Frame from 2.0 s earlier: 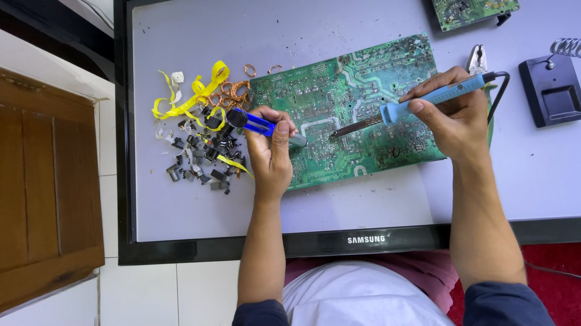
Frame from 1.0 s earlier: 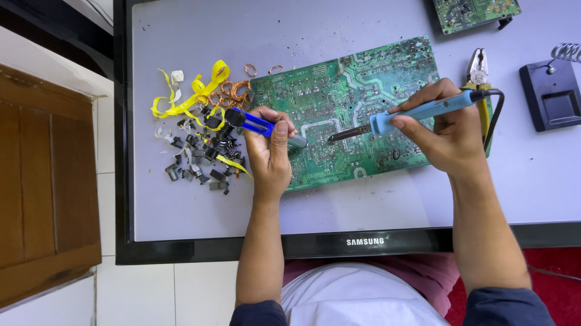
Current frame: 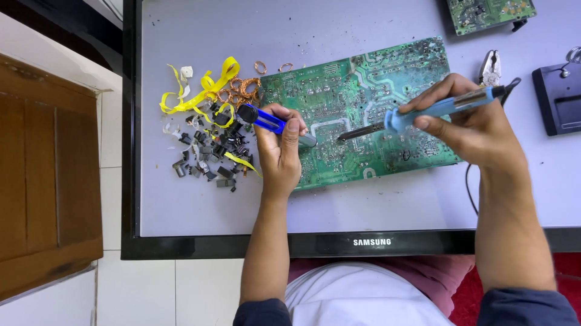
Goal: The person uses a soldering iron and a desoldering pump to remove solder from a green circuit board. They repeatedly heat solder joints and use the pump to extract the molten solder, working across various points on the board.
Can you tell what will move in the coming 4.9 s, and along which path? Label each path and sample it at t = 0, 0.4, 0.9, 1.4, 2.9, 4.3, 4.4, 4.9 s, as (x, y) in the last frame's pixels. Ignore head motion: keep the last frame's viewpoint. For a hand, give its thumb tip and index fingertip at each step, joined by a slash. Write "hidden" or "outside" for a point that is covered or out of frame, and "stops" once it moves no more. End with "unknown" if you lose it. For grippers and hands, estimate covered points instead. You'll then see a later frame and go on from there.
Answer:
light blue soldering iron: (413, 118) (420, 105) (421, 110) (419, 117) (408, 118) (403, 115) stops
blue and grey desoldering pump: (277, 126) (275, 126) (276, 126) (279, 129) (278, 151) stops
left hand: (293, 122)/(289, 116) (290, 121)/(286, 116) (292, 122)/(287, 116) (296, 125)/(291, 119) (250, 165)/(292, 163) (243, 157)/(295, 153) stops
right hand: (415, 122)/(420, 109) (427, 99)/(429, 89) (421, 107)/(427, 96) (423, 114)/(429, 103) (411, 114)/(416, 106) (402, 108)/(408, 103) stops

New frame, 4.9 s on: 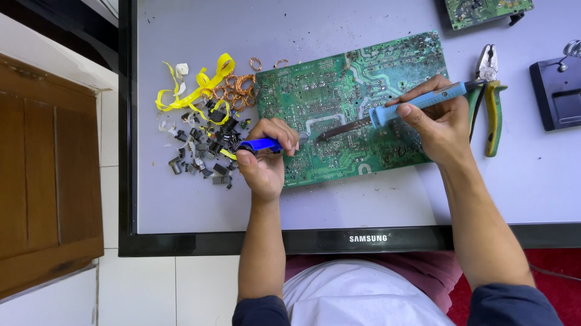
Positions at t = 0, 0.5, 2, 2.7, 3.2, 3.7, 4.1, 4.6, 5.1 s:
light blue soldering iron: (397, 111) (401, 108) (365, 84) (399, 107) (416, 108) (418, 99) (385, 103) (376, 105) (378, 106)
blue and grey desoldering pump: (271, 143) (270, 143) (263, 140) (267, 141) (266, 141) (258, 139) stops
left hand: (234, 152)/(288, 151) (239, 152)/(284, 151) (222, 144)/(271, 148) (228, 146)/(275, 150) (228, 146)/(276, 149) (216, 145)/(265, 146) (210, 144)/(258, 143) (210, 144)/(264, 145) (216, 145)/(264, 145)
right hand: (395, 103)/(401, 97) (405, 102)/(410, 96) (356, 78)/(367, 66) (398, 100)/(409, 92) (420, 98)/(429, 93) (420, 91)/(434, 87) (385, 98)/(395, 92) (374, 97)/(386, 91) (377, 98)/(389, 92)

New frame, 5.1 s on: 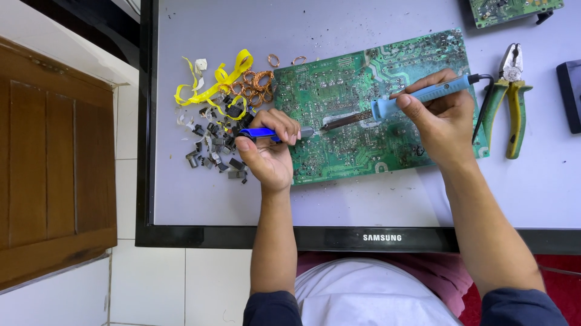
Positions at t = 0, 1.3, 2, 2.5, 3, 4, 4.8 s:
light blue soldering iron: (399, 104) (377, 136) (410, 116) (399, 123) (404, 120) (402, 124) (379, 133)
right hand: (398, 96)/(410, 90) (373, 144)/(371, 140) (411, 109)/(418, 105) (398, 117)/(402, 116) (408, 111)/(415, 113) (405, 113)/(412, 116) (368, 132)/(375, 137)

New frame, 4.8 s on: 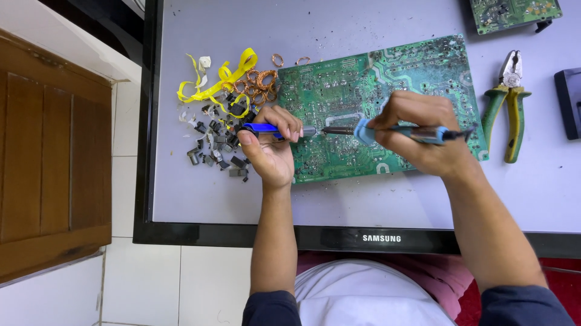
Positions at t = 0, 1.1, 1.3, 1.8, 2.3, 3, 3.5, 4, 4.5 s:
light blue soldering iron: (384, 133) (431, 112) (419, 118) (415, 118) (404, 118) (399, 121) (391, 93) (379, 94) (365, 107)
blue and grey desoldering pump: (279, 129) (278, 128) (279, 128) (276, 126) (279, 130) (278, 129) (258, 128) stops
left hand: (238, 131)/(285, 139) (235, 125)/(279, 129) (236, 128)/(275, 121) (227, 129)/(274, 116) (241, 130)/(287, 132) (245, 129)/(284, 133) (210, 121)/(252, 128) stops
right hand: (373, 131)/(380, 137) (452, 78)/(449, 108) (441, 82)/(438, 111) (432, 84)/(431, 114) (418, 90)/(418, 114) (407, 95)/(414, 114) (396, 60)/(397, 78) (379, 61)/(385, 80) (359, 84)/(380, 100)

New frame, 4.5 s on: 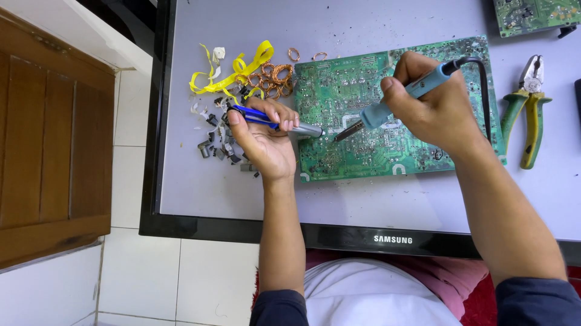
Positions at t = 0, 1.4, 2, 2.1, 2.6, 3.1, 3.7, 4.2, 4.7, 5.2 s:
light blue soldering iron: (389, 106) (409, 186) (391, 198) (387, 203) (377, 207) (435, 103) (398, 61) (374, 67) (365, 64) (361, 61)
left hand: (233, 114)/(274, 122) (241, 117)/(282, 125) (236, 118)/(281, 125) (237, 118)/(281, 125) (238, 117)/(283, 126) (245, 118)/(283, 126) (227, 117)/(268, 126) (228, 119)/(269, 127) (230, 119)/(272, 128) (233, 120)/(273, 128)
right hand: (385, 82)/(405, 100) (409, 192)/(411, 185) (386, 205)/(389, 206) (382, 210)/(387, 215) (378, 206)/(382, 213) (449, 86)/(457, 92) (402, 45)/(421, 36) (373, 47)/(387, 23) (359, 49)/(372, 34) (356, 38)/(367, 21)

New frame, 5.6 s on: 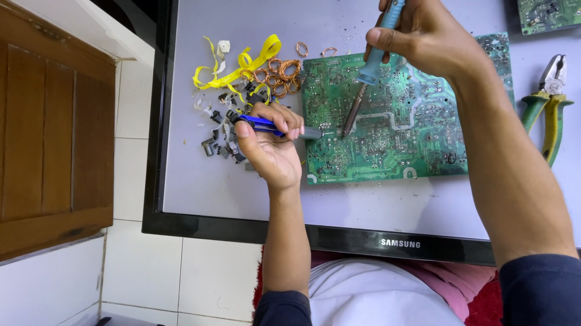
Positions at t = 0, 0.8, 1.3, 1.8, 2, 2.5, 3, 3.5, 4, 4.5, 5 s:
light blue soldering iron: (375, 59) (369, 58) (371, 58) (373, 58) (373, 57) (376, 60) (383, 61) (405, 81) (404, 89) (408, 110) (429, 118)
right hand: (368, 36)/(381, 18) (361, 33)/(373, 20) (362, 34)/(377, 28) (364, 33)/(383, 28) (368, 32)/(384, 20) (369, 35)/(383, 21) (376, 35)/(393, 21) (407, 60)/(438, 36) (401, 74)/(431, 51) (408, 109)/(431, 87) (449, 117)/(471, 100)

